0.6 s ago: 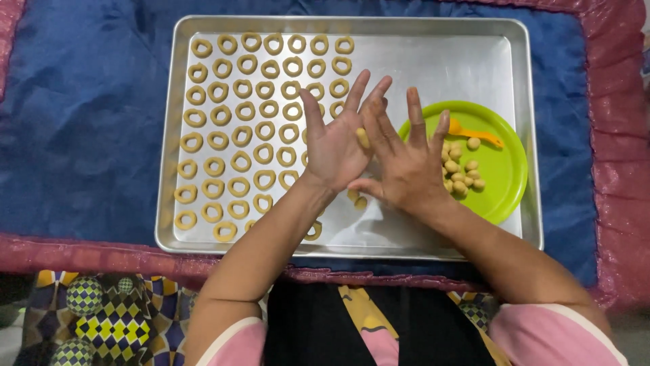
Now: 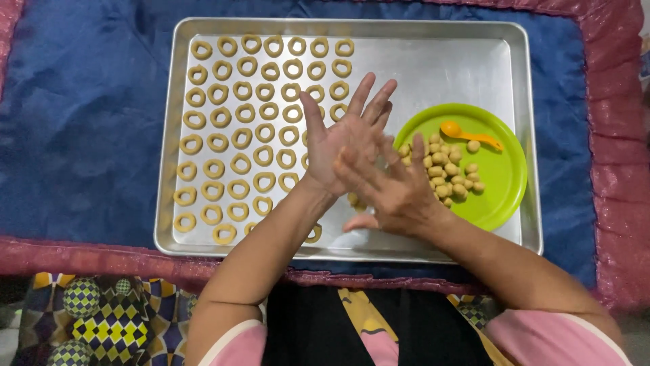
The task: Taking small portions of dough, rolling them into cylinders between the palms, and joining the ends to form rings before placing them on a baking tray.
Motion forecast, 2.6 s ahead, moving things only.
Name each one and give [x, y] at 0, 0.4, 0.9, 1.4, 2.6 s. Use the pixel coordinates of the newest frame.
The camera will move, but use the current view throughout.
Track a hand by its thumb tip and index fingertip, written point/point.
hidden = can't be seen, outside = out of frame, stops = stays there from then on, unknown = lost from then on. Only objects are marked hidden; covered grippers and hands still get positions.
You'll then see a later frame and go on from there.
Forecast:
left hand: [299, 97]/[371, 73] [302, 97]/[376, 79] [303, 96]/[387, 79] [298, 94]/[380, 76] [308, 92]/[387, 79]
right hand: [341, 228]/[335, 163] [344, 192]/[354, 120] [359, 185]/[378, 103] [343, 208]/[343, 137] [348, 203]/[349, 125]

